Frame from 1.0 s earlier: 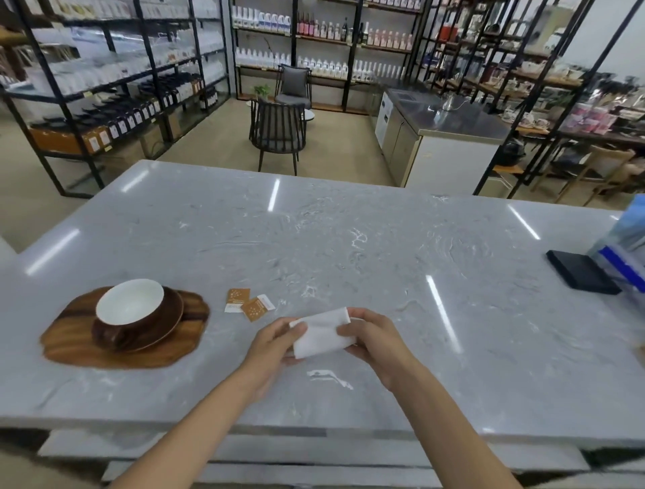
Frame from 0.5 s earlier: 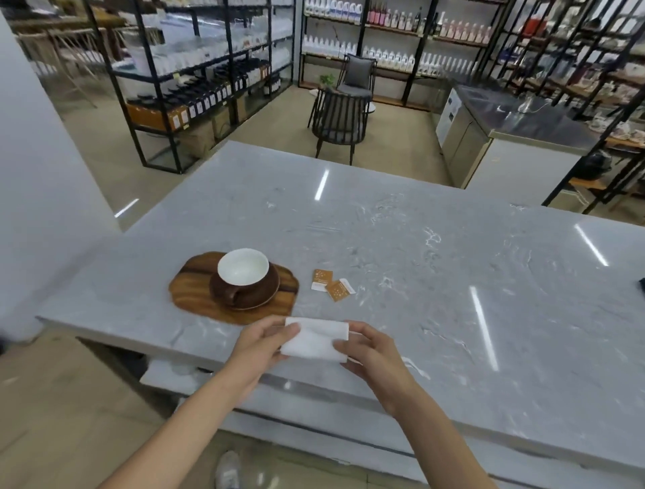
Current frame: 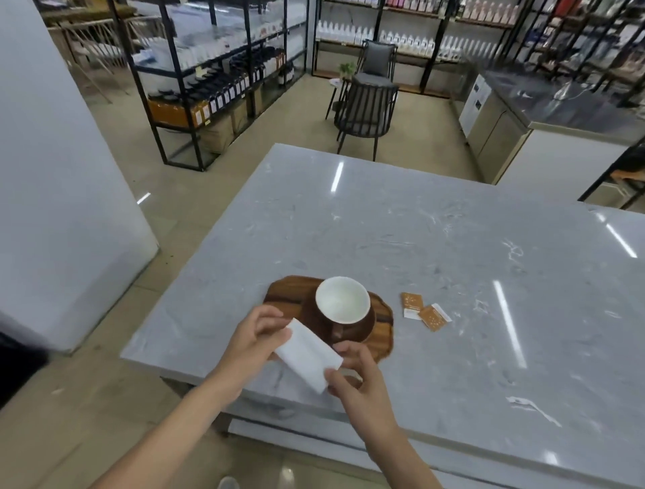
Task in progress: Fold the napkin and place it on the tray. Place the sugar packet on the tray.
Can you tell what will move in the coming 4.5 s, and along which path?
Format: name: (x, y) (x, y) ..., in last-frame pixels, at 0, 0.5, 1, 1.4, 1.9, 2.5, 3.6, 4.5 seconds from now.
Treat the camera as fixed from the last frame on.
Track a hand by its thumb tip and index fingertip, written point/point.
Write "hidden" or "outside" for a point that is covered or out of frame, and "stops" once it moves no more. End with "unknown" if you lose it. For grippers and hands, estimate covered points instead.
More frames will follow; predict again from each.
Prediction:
white folded napkin: (307, 355) (285, 312) (287, 308) (292, 305) stops
brown and white sugar packet: (434, 317) (434, 317) (434, 317) (434, 317) (434, 317) hidden (426, 280) (432, 290)
brown and white sugar packet: (411, 305) (411, 305) (411, 305) (411, 305) (411, 305) (411, 305) hidden (443, 313)
left hand: (289, 331)/(285, 320) (279, 299)/(290, 292) (276, 302)/(296, 288) (287, 296)/(308, 282) (302, 277)/(319, 263) (394, 279)/(399, 270) (431, 274)/(432, 275) (426, 289)/(424, 283)
right hand: (326, 371)/(332, 353) (284, 331)/(291, 322) (270, 335)/(276, 324) (277, 328)/(285, 318) (310, 309)/(311, 301) (424, 295)/(433, 296) (438, 290)/(427, 275) (437, 320)/(450, 306)

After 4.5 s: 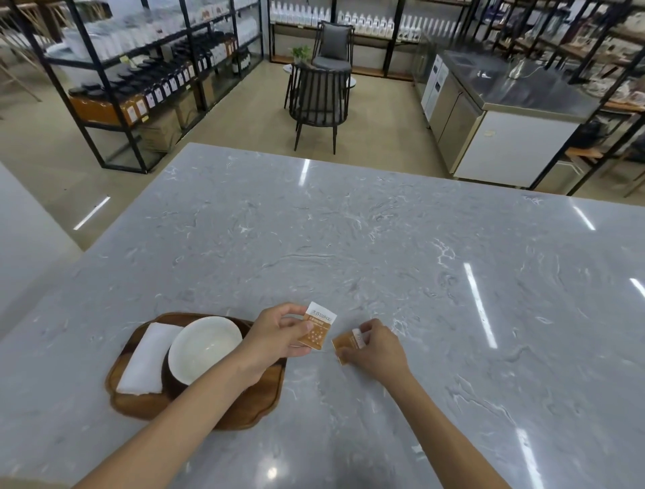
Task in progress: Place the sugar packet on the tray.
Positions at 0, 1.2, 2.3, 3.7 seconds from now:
brown and white sugar packet: (316, 327) (317, 341) (266, 373) (252, 385)
brown and white sugar packet: (348, 343) (305, 339) (265, 375) (251, 387)
left hand: (312, 325)/(313, 315) (311, 353)/(314, 331) (267, 423)/(266, 395) (228, 408)/(247, 379)
right hand: (339, 354)/(359, 332) (320, 332)/(318, 322) (282, 353)/(272, 353) (281, 334)/(277, 325)

